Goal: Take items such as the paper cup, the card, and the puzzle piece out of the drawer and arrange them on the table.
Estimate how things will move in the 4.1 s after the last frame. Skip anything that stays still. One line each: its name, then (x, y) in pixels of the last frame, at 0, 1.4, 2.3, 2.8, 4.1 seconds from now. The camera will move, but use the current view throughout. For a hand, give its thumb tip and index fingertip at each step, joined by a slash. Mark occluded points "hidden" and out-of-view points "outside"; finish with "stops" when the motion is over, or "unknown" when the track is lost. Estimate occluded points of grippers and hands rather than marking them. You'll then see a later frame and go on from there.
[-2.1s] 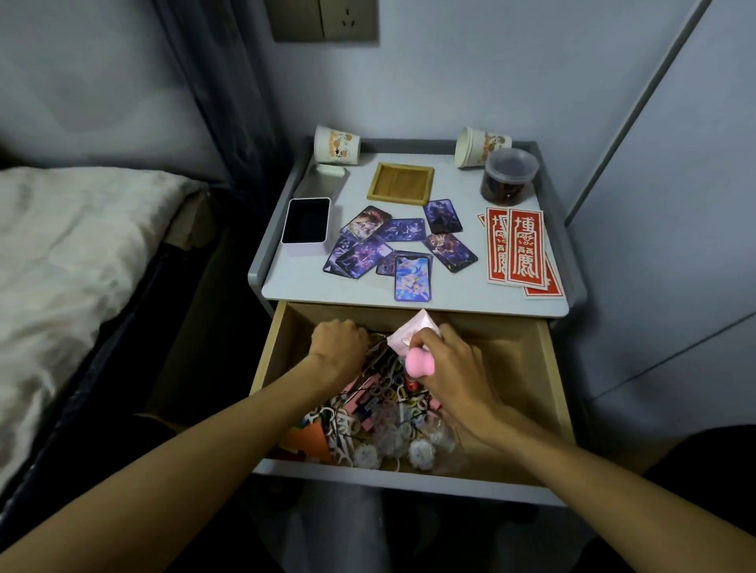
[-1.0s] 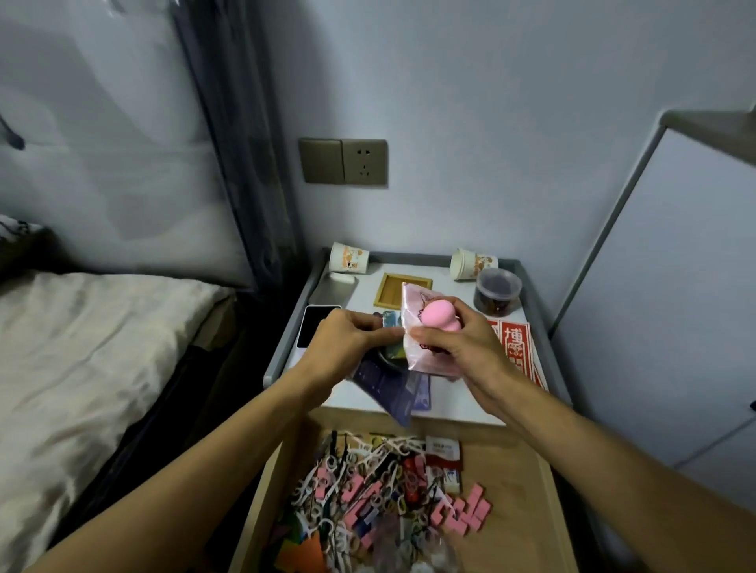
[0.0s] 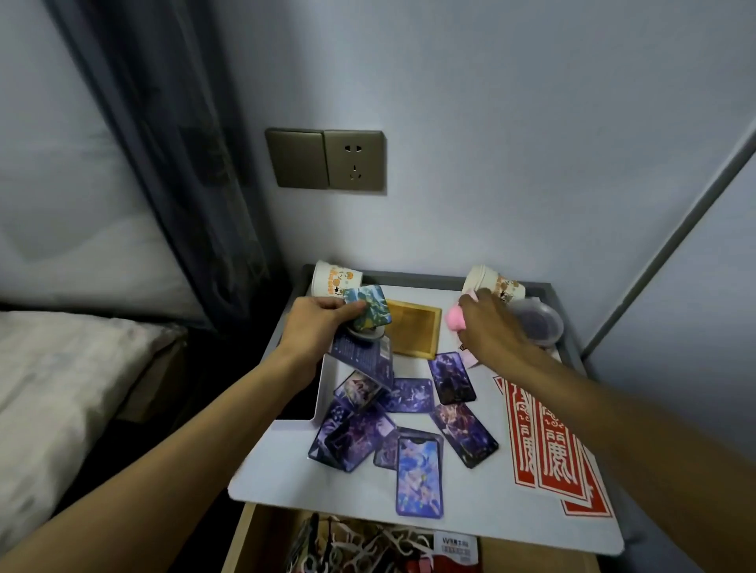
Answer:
pink gourd-shaped sponge: (456, 318) hidden hidden hidden (452, 292)
small teal square card: (369, 306) (387, 280) (407, 296) (445, 310) (446, 324)
round anime badge: (367, 330) (387, 310) (403, 293) (410, 298) (410, 298)
dark blue square card with round picture: (363, 354) (377, 332) (370, 321) (367, 315) (364, 317)
left hand: (364, 305)/(358, 320) (384, 295)/(384, 289) (373, 323)/(399, 304) (367, 336)/(375, 315) (369, 458)/(374, 442)
right hand: (468, 325)/(464, 305) (387, 288)/(381, 279) (410, 295)/(409, 293) (445, 297)/(444, 286) (416, 482)/(404, 471)

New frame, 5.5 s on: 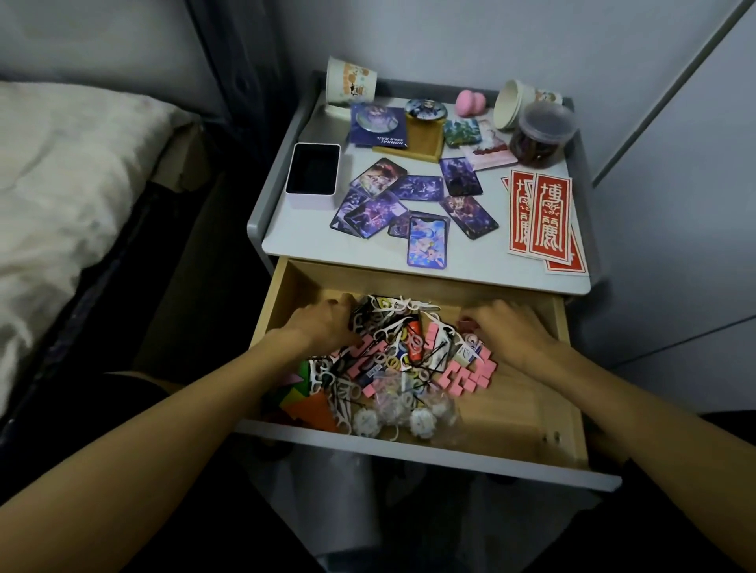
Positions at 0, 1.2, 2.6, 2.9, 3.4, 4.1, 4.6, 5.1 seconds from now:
pile of floss picks, pink pieces and trinkets: (396, 352) (401, 371) (409, 373) (410, 376) (419, 377) (431, 370) (432, 377) (441, 368)
small red and white pack: (465, 344) hidden (502, 382) (506, 373) stops
left hand: (362, 335)/(348, 304) (262, 287)/(265, 304) (264, 289)/(265, 302) (261, 290)/(266, 304) (267, 290)/(269, 299) (267, 290)/(269, 303) (264, 292)/(268, 304) (261, 290)/(263, 304)
right hand: (475, 328)/(460, 324) (377, 353)/(369, 339) (405, 341)/(409, 321) (320, 346)/(320, 317) (373, 376)/(369, 366) (367, 375)/(365, 375) (408, 357)/(417, 348) (359, 393)/(356, 381)

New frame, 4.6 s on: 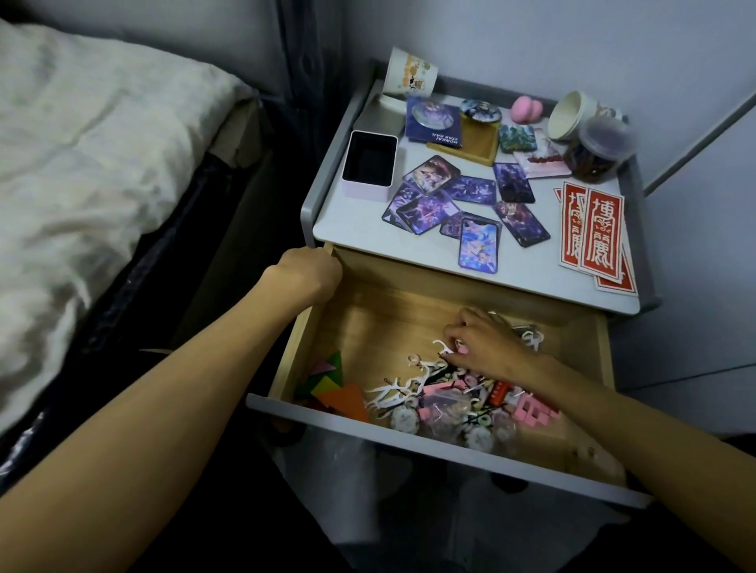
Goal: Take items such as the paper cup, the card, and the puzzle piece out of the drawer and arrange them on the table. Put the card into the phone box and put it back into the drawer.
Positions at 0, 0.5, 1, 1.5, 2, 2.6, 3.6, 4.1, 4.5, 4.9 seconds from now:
white phone box with black interior: (370, 162) (370, 162) (370, 162) (359, 149) (386, 182) (396, 176) (394, 187) (405, 208) (411, 218) (411, 224)
light blue anime card: (478, 246) (478, 246) (478, 246) (478, 246) (478, 246) (478, 246) (475, 241) (492, 245) (485, 240) (515, 200)
purple card with orange-haired figure: (521, 222) (521, 222) (521, 222) (521, 222) (521, 222) (523, 223) (482, 234) (497, 244) (520, 235) (564, 177)
pile of floss picks, pink pieces and trinkets: (461, 380) (475, 373) (480, 368) stops
left hand: (310, 277)/(313, 290) (308, 276)/(309, 290) (321, 199)/(319, 213) (328, 135)/(346, 143) (385, 190)/(390, 180) (394, 181)/(396, 171) (392, 192)/(397, 182) (401, 212)/(407, 207) (407, 218)/(409, 214) (405, 208)/(424, 196)
right hand: (443, 358)/(452, 350) (394, 390)/(390, 377) (391, 250)/(384, 237) (360, 176)/(367, 165) (504, 152)/(520, 153) (501, 202)/(549, 185) (450, 263)/(499, 221) (480, 274)/(520, 240) (500, 257)/(517, 240) (538, 204)/(535, 195)

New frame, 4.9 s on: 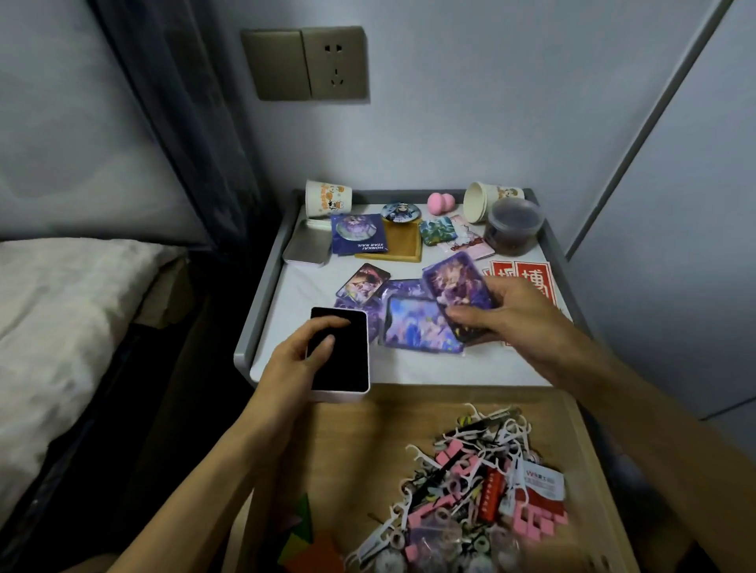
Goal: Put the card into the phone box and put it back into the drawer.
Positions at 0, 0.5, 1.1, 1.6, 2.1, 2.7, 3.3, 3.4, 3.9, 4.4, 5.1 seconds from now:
white phone box with black interior: (339, 352) (392, 406) (392, 384) (399, 378) (404, 377) (401, 379) (381, 367) (376, 366) (284, 325) (270, 323) (267, 320)
light blue anime card: (419, 324) (411, 370) (405, 354) (400, 371) (400, 379) hidden hidden hidden hidden hidden hidden
purple card with orange-haired figure: (461, 289) (449, 312) (430, 336) (426, 353) (425, 359) (413, 372) (380, 362) (373, 361) (282, 321) (265, 317) (261, 315)
violet anime card: (405, 330) (405, 330) (405, 330) (405, 330) (405, 330) (405, 330) (405, 330) (405, 330) (408, 332) (420, 327) (373, 328)
purple anime card with bright patch: (373, 317) (373, 317) (373, 317) (373, 317) (373, 317) (373, 317) (373, 317) (373, 317) (373, 317) (373, 317) (358, 324)
left hand: (330, 338)/(347, 322) (399, 379)/(405, 383) (382, 343)/(407, 364) (382, 348)/(385, 328) (391, 367)/(395, 347) (385, 352)/(396, 349) (379, 357)/(380, 341) (374, 356)/(377, 340) (282, 321)/(290, 309) (276, 313)/(281, 307) (269, 313)/(264, 305)
right hand: (450, 313)/(445, 304) (444, 309)/(432, 312) (428, 338)/(421, 339) (421, 350)/(415, 336) (415, 358)/(431, 317) (404, 367)/(414, 331) (388, 376)/(387, 317) (376, 377)/(376, 324) (400, 343)/(421, 304) (408, 341)/(409, 307) (372, 346)/(358, 309)

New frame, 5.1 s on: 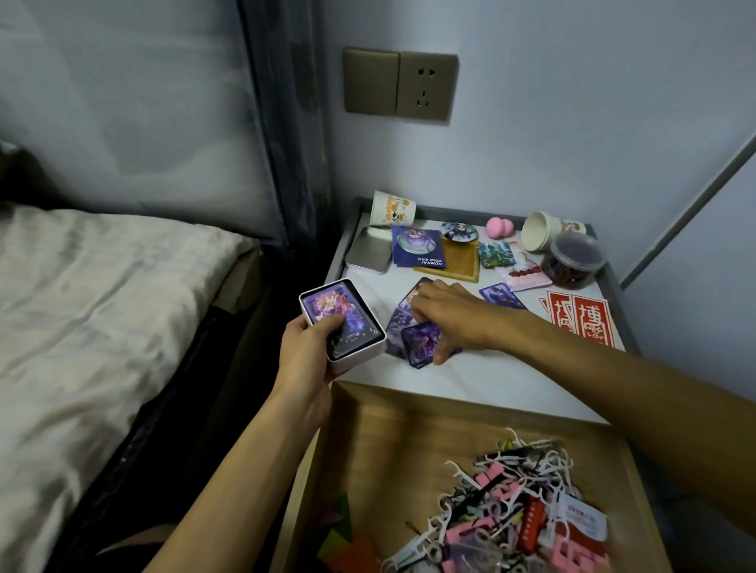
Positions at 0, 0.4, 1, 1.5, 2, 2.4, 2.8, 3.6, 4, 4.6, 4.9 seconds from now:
white phone box with black interior: (343, 323) (390, 349) (424, 376) (434, 376) (445, 392) (458, 398) (456, 396) (425, 367) (355, 321) (384, 340) (394, 342)
purple card with orange-haired figure: (340, 317) (389, 344) (413, 360) (434, 372) hidden hidden hidden hidden hidden hidden hidden
violet anime card: (428, 343) (480, 348) (464, 365) (511, 330) (486, 363) (477, 380) (474, 385) hidden hidden hidden hidden
purple anime card with bright patch: (422, 337) (484, 340) (451, 354) (506, 326) (477, 358) (466, 375) (463, 381) (426, 363) (354, 316) (382, 336) (393, 337)
brown and pink portrait card: (418, 291) (418, 291) (418, 291) (418, 291) (418, 291) (418, 291) (418, 291) (418, 291) (425, 299) (469, 358) (465, 352)
blue-purple anime card: (460, 310) (460, 310) (460, 310) (460, 310) (460, 310) (460, 310) (460, 310) (460, 310) (468, 315) (494, 379) (491, 377)
left hand: (344, 316)/(335, 306) (383, 344)/(403, 337) (435, 354)/(425, 374) (441, 379)/(448, 343) (438, 355)/(439, 328) (460, 368)/(457, 345) (459, 369)/(449, 341) (415, 351)/(412, 324) (341, 311)/(334, 289) (372, 327)/(361, 306) (382, 326)/(372, 304)
right hand: (429, 360)/(419, 322) (480, 346)/(474, 324) (467, 375)/(460, 384) (523, 334)/(514, 321) (499, 352)/(493, 333) (478, 362)/(473, 339) (479, 358)/(467, 340) (463, 347)/(459, 324) (414, 326)/(418, 293) (477, 372)/(464, 322) (471, 372)/(466, 335)

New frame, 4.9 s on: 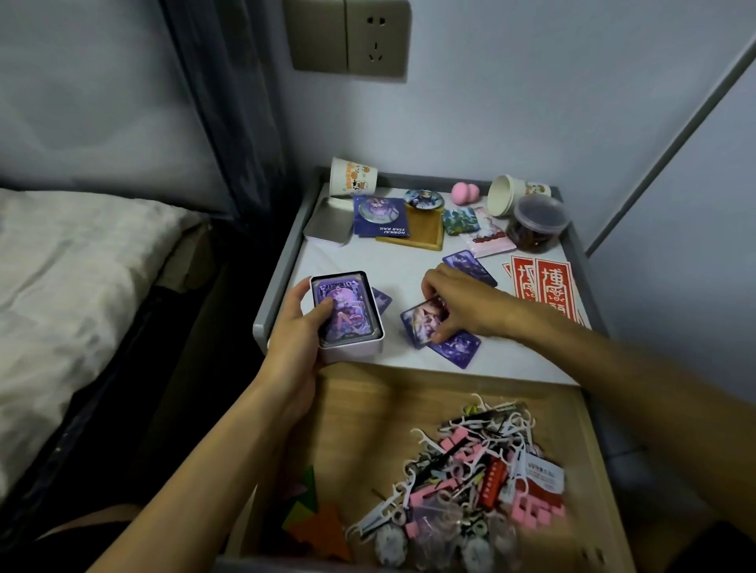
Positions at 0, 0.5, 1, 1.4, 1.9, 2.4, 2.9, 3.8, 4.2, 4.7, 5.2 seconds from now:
white phone box with black interior: (347, 313) (359, 322) (382, 348) (385, 352) (392, 359) (412, 368) (409, 354) (399, 354) (367, 319) (306, 295) (280, 286)
purple anime card with bright patch: (345, 308) (357, 317) (382, 344) (384, 360) (392, 366) hidden hidden hidden hidden hidden hidden
brown and pink portrait card: (426, 320) (446, 333) (461, 312) (451, 314) (455, 318) (436, 331) (422, 345) (400, 350) (366, 316) (303, 290) (277, 282)
blue-purple anime card: (454, 344) (430, 331) (434, 311) (421, 334) (416, 317) (421, 360) (407, 341) hidden hidden hidden hidden
dark purple anime card: (469, 268) (469, 268) (469, 268) (469, 268) (469, 268) (469, 268) (469, 268) (469, 268) (469, 268) (437, 324) (394, 308)
left hand: (333, 297)/(323, 274) (345, 307)/(335, 278) (370, 329)/(395, 326) (385, 327)/(393, 340) (391, 334)/(399, 349) (402, 338)/(394, 311) (398, 338)/(400, 317) (389, 329)/(396, 319) (358, 309)/(356, 298) (290, 286)/(292, 277) (265, 281)/(269, 270)
right hand: (431, 340)/(426, 303) (436, 359)/(458, 313) (454, 316)/(452, 306) (458, 309)/(446, 309) (458, 320)/(447, 315) (438, 322)/(435, 322) (419, 343)/(428, 339) (396, 380)/(395, 314) (429, 295)/(435, 260) (425, 386)/(431, 325) (402, 325)/(395, 301)

